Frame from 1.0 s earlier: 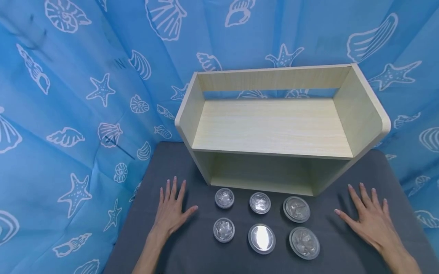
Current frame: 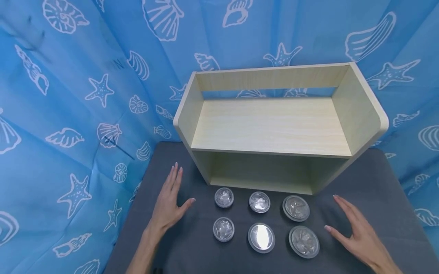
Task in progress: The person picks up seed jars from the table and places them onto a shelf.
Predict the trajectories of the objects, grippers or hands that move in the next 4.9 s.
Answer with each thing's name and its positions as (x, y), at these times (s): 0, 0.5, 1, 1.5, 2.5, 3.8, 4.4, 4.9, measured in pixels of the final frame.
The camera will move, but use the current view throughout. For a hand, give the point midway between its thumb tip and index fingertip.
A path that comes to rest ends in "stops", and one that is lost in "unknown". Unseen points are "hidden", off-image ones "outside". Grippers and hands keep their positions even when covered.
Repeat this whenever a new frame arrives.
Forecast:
large clear lidded seed jar: (303, 242) (303, 242) (303, 242) (303, 242) (302, 241) (298, 217) (292, 200) (285, 185)
right hand: (333, 211) (322, 219) (312, 231) (306, 236) (304, 241) (300, 218) (295, 198) (288, 183)

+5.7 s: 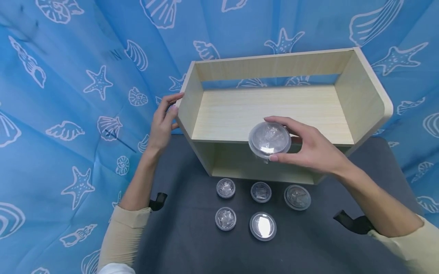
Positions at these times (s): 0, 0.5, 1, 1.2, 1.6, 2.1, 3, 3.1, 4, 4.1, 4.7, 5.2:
large clear lidded seed jar: (269, 141) (259, 125) (243, 113) (238, 111) (229, 109) (218, 109) (215, 111) stops
right hand: (272, 139) (260, 121) (245, 110) (240, 107) (230, 106) (219, 104) (217, 106) (217, 106) (232, 109) (236, 109) (256, 121) (275, 137)

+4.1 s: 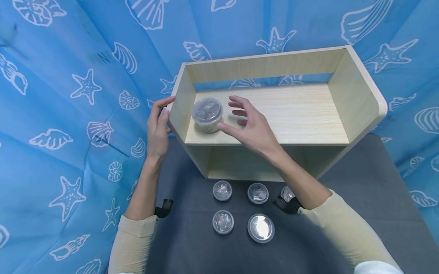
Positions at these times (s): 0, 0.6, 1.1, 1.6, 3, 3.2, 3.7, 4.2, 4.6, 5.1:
right hand: (228, 111) (250, 123) (269, 139) (284, 154) (300, 183) (301, 187) (304, 191) (302, 196) (300, 196) (297, 197)

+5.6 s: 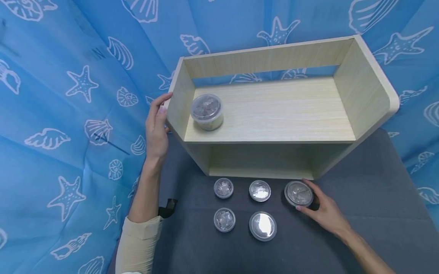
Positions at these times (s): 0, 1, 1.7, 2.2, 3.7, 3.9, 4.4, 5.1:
large clear lidded seed jar: (298, 194) (302, 188) (298, 182) (295, 175) (283, 142) (280, 136) (276, 119) (268, 109)
right hand: (303, 193) (308, 187) (305, 181) (303, 174) (292, 143) (289, 136) (283, 117) (275, 105)

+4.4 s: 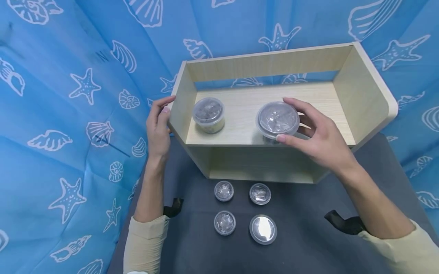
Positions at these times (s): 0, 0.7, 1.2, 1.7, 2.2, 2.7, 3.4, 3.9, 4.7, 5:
large clear lidded seed jar: (278, 122) (270, 113) (266, 112) stops
right hand: (284, 120) (277, 108) (273, 108) (271, 107) (274, 105) (283, 109) (298, 134) (299, 161) (284, 195) (280, 203)

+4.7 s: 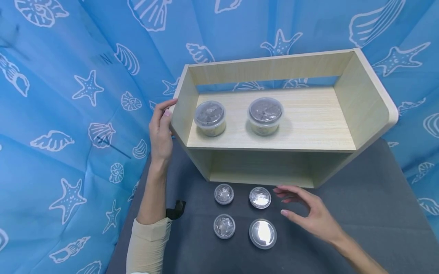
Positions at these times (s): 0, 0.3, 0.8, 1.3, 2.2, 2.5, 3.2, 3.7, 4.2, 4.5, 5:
large clear lidded seed jar: (263, 234) (263, 234) (263, 234) (263, 234) (262, 233) (262, 234) (268, 225) (275, 215) (284, 204) (289, 199) (295, 191)
right hand: (284, 199) (280, 207) (274, 220) (266, 227) (264, 235) (265, 234) (271, 226) (278, 215) (287, 203) (292, 198) (298, 190)

